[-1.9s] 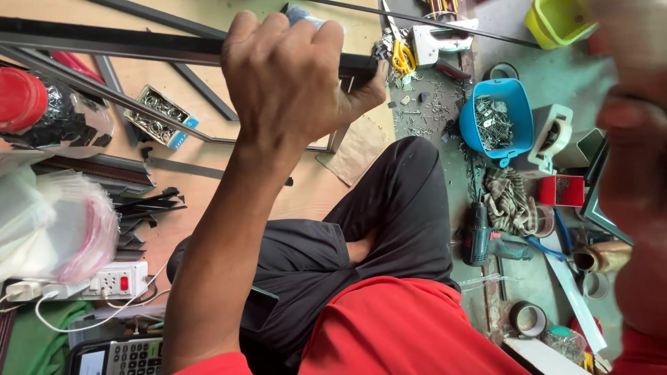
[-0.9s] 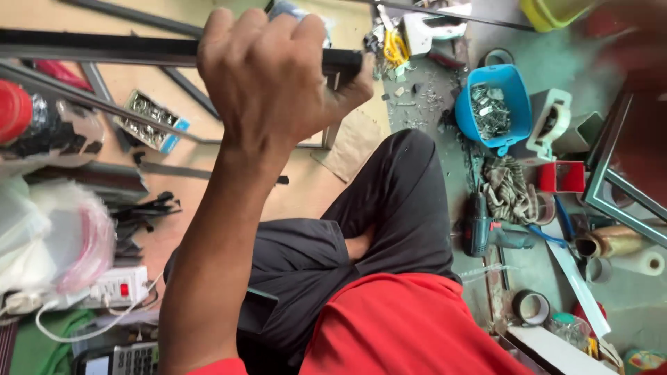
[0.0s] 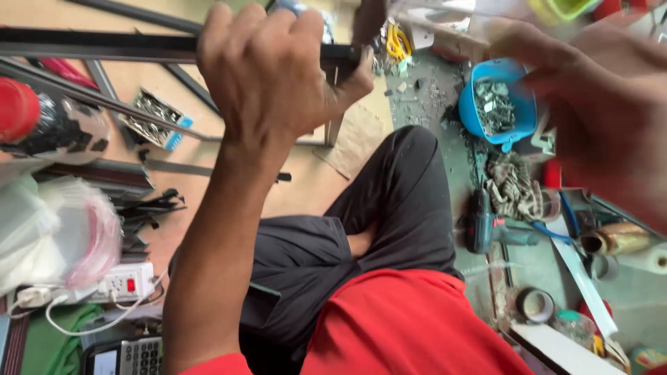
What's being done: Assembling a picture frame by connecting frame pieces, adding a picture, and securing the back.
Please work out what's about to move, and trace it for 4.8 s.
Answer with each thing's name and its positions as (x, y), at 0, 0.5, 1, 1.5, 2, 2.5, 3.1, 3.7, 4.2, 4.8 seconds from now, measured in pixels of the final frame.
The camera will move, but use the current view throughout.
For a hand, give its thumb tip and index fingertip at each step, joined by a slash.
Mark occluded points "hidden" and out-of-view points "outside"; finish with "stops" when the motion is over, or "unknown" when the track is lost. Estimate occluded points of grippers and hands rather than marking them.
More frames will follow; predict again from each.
black picture frame: (167, 83) (184, 83) (321, 68) (315, 68) (244, 85) (163, 104) (165, 101) (185, 101) (199, 93) (169, 109)
wooden-handled hammer: (427, 29) (525, 33) (457, 215) hidden hidden hidden hidden hidden hidden (451, 173)
small nail: hidden hidden hidden hidden hidden (382, 26) (338, 59) (344, 59) (348, 59) (347, 78)
left hand: (371, 64)/(293, 60) (362, 58)/(302, 52) (333, 57)/(322, 24) (321, 49)/(313, 28) (329, 71)/(320, 31) (368, 115)/(296, 80) (368, 81)/(303, 76) (353, 77)/(302, 79) (349, 68)/(303, 65) (358, 75)/(295, 78)
right hand: (543, 80)/(504, 40) (552, 80)/(537, 88) (498, 139)/(503, 142) (487, 120)/(484, 116) (505, 89)/(509, 81) (415, 29)/(409, 25) (356, 54)/(355, 58) (350, 80)/(360, 67) (439, 79)/(451, 81) (455, 186)/(457, 178)

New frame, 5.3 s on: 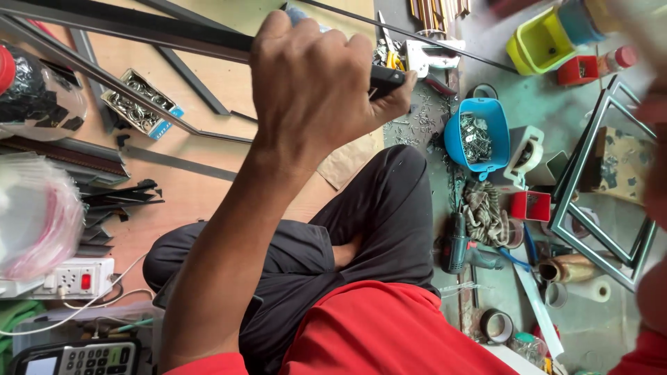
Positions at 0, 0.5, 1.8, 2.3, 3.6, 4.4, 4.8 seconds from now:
black picture frame: (203, 75) (213, 80) (208, 78) (198, 79) (432, 173) hidden hidden
wooden-handled hammer: (462, 145) (541, 20) (482, 58) (474, 65) hidden hidden hidden
short black frame piece: (191, 76) (191, 76) (191, 76) (191, 76) (191, 76) (191, 76) (172, 84)
flat grey metal ruler: (188, 166) (188, 166) (188, 166) (188, 166) (188, 166) (191, 188) (155, 206)
left hand: (422, 73)/(344, 74) (422, 72)/(345, 81) (426, 76)/(343, 78) (416, 72)/(343, 74) (192, 55)/(153, 8) (157, 159)/(149, 156) (215, 114)/(179, 112)

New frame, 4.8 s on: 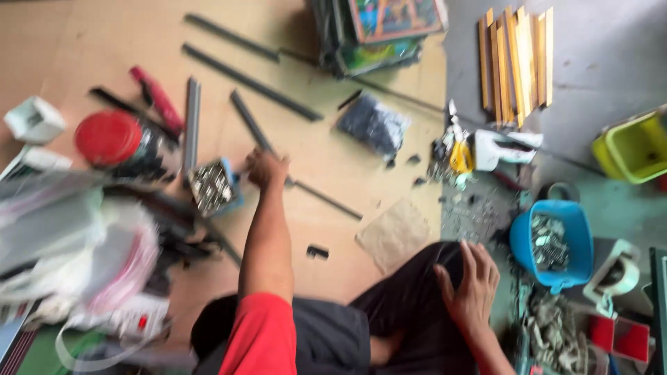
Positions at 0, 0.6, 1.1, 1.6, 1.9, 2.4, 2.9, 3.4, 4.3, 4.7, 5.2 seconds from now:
long black frame piece: (252, 82) (219, 60) (230, 79) (330, 190) (486, 245) (399, 329) (361, 265) (279, 251) (344, 221) (351, 209) (352, 204)
short black frame piece: (255, 130) (301, 50) (269, 81) (362, 128) (408, 143) (485, 181) (546, 168) (487, 155) (398, 226) (396, 224) (399, 219)
left hand: (286, 157)/(256, 152) (306, 95)/(286, 90) (320, 108)/(312, 116) (405, 201)/(382, 193) (378, 237)/(378, 222) (341, 278)/(348, 230) (246, 221)/(237, 194) (380, 203)/(385, 178) (393, 206)/(411, 186) (408, 209)/(412, 187) (405, 207)/(408, 186)
right hand: (449, 267)/(471, 247) (434, 242)/(450, 221) (419, 228)/(439, 202) (433, 207)/(429, 193) (408, 248)/(408, 226) (509, 211)/(503, 195) (491, 207)/(492, 204) (457, 210)/(441, 182) (396, 207)/(407, 204) (398, 208)/(408, 209) (426, 188)/(401, 202)

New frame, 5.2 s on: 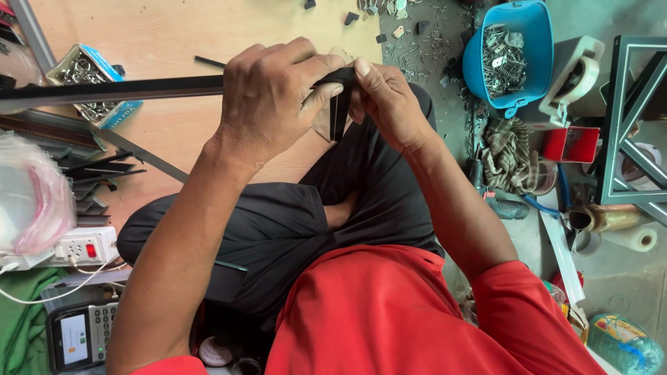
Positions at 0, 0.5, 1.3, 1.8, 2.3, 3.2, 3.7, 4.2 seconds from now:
long black frame piece: (167, 87) (174, 84) (177, 89) (168, 89) (173, 93) (201, 67) (179, 61) (170, 68)
short black frame piece: (339, 109) (338, 108) (338, 108) (335, 114) (336, 113) (343, 93) (334, 89) (326, 87)
left hand: (342, 91)/(339, 60) (342, 90)/(340, 62) (333, 95)/(332, 63) (362, 93)/(307, 80) (359, 83)/(305, 82) (339, 57)/(288, 71) (349, 54)/(291, 68) (358, 64)/(291, 73)
right hand: (367, 61)/(341, 87) (365, 62)/(337, 86) (352, 64)/(336, 85) (350, 59)/(334, 62) (347, 86)/(348, 60) (514, 53)/(511, 54) (493, 81)/(495, 77) (519, 73)/(525, 75)

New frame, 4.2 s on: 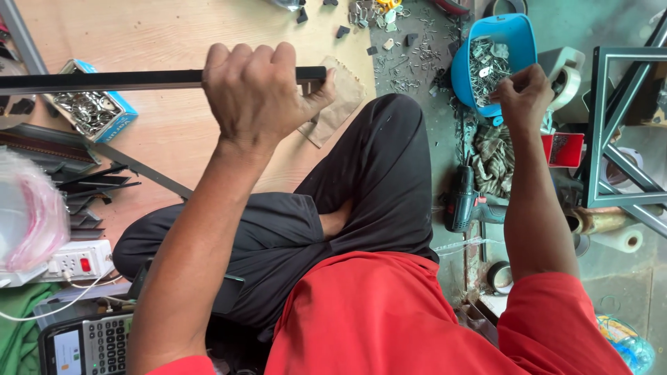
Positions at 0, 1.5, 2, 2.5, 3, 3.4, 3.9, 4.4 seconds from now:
long black frame piece: (156, 80) (145, 79) (142, 81) (165, 81) (159, 82) (162, 82) (181, 71) (162, 79)
small nail: hidden (341, 78) (321, 81) hidden hidden hidden (323, 64) (325, 73)
left hand: (342, 74)/(278, 83) (344, 75)/(289, 87) (330, 77)/(289, 90) (345, 81)/(290, 88) (356, 88)/(286, 92) (349, 84)/(285, 90) (348, 79)/(281, 81) (348, 95)/(284, 87)
right hand: (504, 79)/(510, 81) (364, 68)/(358, 62) (336, 73)/(334, 71) (328, 78)/(329, 75) (318, 96)/(308, 38) (325, 98)/(325, 34) (435, 190)/(438, 180) (453, 165)/(463, 156)

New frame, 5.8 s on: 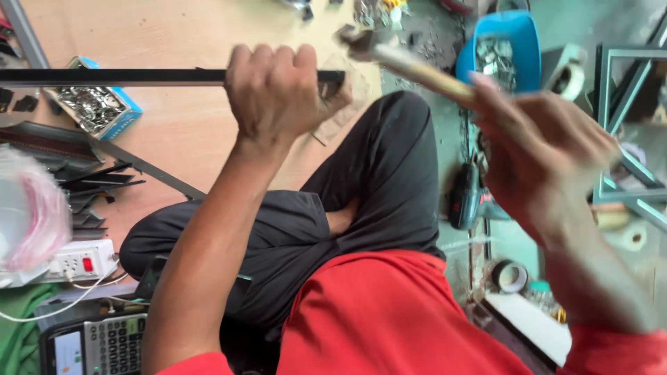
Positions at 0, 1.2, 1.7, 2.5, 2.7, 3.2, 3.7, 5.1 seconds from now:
wooden-handled hammer: hidden (451, 82) hidden (472, 100) (468, 148) (447, 190) (447, 190) hidden
long black frame piece: (167, 77) (169, 63) (167, 70) (194, 45) (215, 46) (192, 63) (181, 78) (174, 107)
short black frame piece: hidden hidden hidden (344, 113) (369, 90) (358, 86) (338, 99) hidden
small nail: (339, 75) (347, 68) (350, 75) (384, 61) hidden hidden hidden hidden
left hand: (356, 84)/(297, 85) (366, 80)/(303, 79) (371, 87)/(309, 83) (388, 71)/(348, 44) (370, 47)/(372, 40) (344, 46)/(352, 35) (341, 68)/(331, 64) (320, 100)/(319, 100)
right hand: (487, 117)/(471, 89) (497, 123)/(495, 94) (490, 125)/(481, 97) (476, 136)/(483, 120) (464, 171)/(473, 160) (475, 81)/(476, 79) (497, 73)/(502, 74) (351, 92)/(354, 91)

